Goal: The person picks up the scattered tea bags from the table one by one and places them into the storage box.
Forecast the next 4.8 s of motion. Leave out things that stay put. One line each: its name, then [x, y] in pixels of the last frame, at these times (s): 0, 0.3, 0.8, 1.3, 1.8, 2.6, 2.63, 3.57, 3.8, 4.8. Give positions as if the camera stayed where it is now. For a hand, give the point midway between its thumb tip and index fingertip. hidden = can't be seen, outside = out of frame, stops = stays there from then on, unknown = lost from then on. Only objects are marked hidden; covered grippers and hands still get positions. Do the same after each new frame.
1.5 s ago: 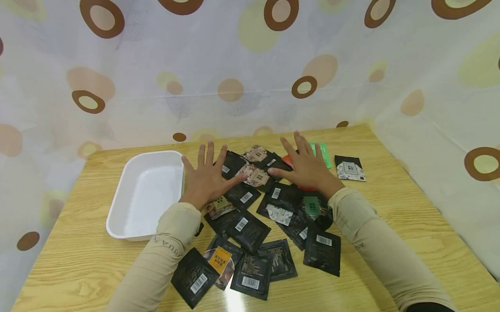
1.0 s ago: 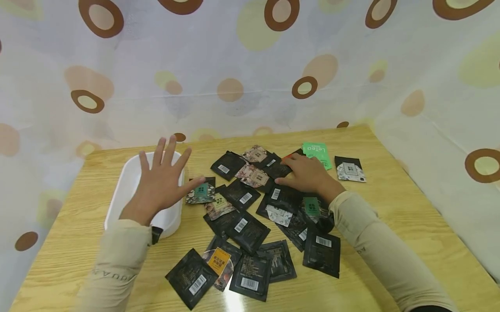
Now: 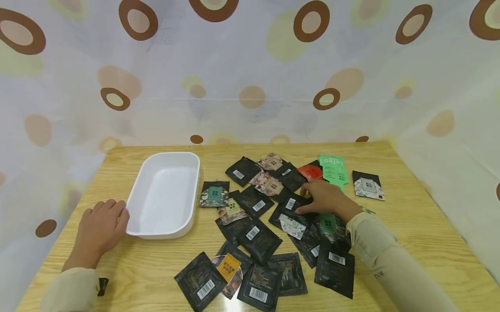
black tea bag with barcode: [298, 206] [298, 207] [274, 206] [196, 193] [165, 211] [170, 218] stops
black tea bag with barcode: [201, 281] [201, 281] [201, 281] [201, 281] [201, 281] [201, 281] [201, 281] [198, 283] [204, 286] [178, 201]
right hand: [303, 203] [303, 202] [280, 189] [215, 180] [184, 196] [196, 232] [197, 234] [206, 271] [206, 268] [199, 194]

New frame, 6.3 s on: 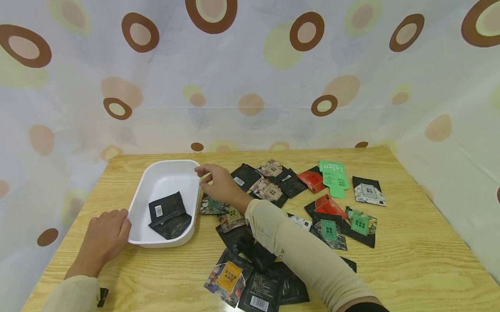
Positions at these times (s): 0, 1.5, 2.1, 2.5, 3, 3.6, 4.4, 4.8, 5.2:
tea bag with teal label: [213, 205] [222, 198] [222, 182] [196, 177] [176, 205] [180, 213] stops
right hand: [206, 177] [228, 187] [234, 170] [214, 172] [194, 190] [200, 186] [241, 206] [236, 208] [234, 212]

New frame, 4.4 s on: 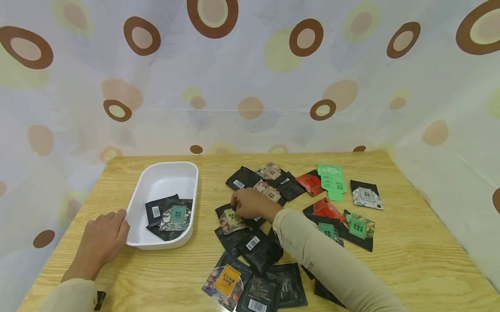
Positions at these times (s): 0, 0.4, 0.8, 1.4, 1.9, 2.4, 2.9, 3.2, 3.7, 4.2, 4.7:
tea bag with pale yellow label: [230, 219] [229, 219] [228, 220] [218, 186] [180, 203] [157, 228] stops
black tea bag with barcode: [230, 240] [230, 240] [230, 240] [230, 240] [230, 240] [230, 240] [230, 240] [231, 241] [230, 239] [230, 233] [228, 216]
right hand: [239, 208] [235, 211] [232, 215] [226, 178] [193, 194] [176, 215] [213, 207] [234, 225] [238, 231] [235, 220] [238, 206]

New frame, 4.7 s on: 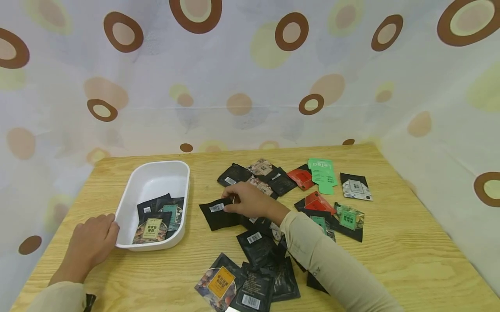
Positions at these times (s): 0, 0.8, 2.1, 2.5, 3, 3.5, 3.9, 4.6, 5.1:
black tea bag with barcode: [220, 213] [195, 190] [164, 209] stops
black tea bag with barcode: [243, 213] [243, 213] [243, 213] [243, 213] [243, 213] [246, 211] [246, 211] [232, 202] [213, 194]
right hand: [230, 204] [210, 183] [194, 183] [236, 194] [256, 203] [251, 200] [252, 199] [246, 192] [232, 189]

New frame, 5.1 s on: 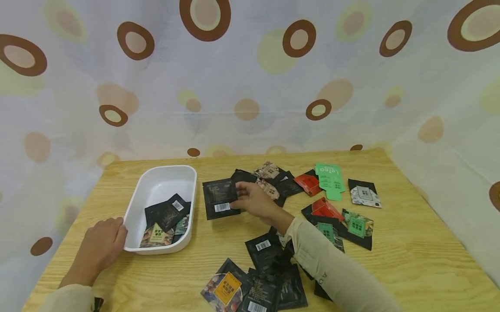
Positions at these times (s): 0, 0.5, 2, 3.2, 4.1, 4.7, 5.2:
black tea bag with barcode: [221, 198] [204, 199] [160, 203] stops
tea bag with orange label: [227, 288] [227, 288] [227, 288] [227, 288] [224, 289] [223, 283] [210, 256]
right hand: [239, 193] [222, 196] [186, 198] [233, 268] [228, 272] [234, 265] [228, 238]

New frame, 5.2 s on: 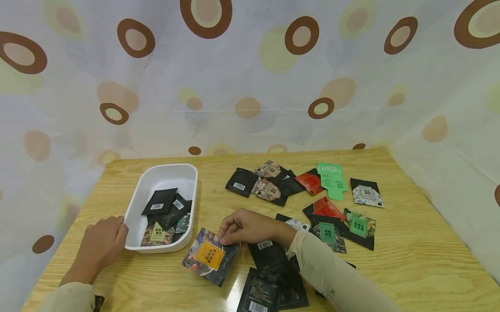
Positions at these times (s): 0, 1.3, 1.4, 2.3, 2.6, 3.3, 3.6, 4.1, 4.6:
tea bag with orange label: [211, 256] [178, 199] [179, 198] [179, 204] stops
black tea bag with barcode: [242, 182] [242, 182] [242, 182] [242, 182] [240, 182] [240, 186] [237, 183] [204, 178] [176, 192]
right hand: [229, 237] [197, 200] [198, 200] [252, 176] [253, 186] [252, 189] [251, 184] [221, 177] [195, 190]

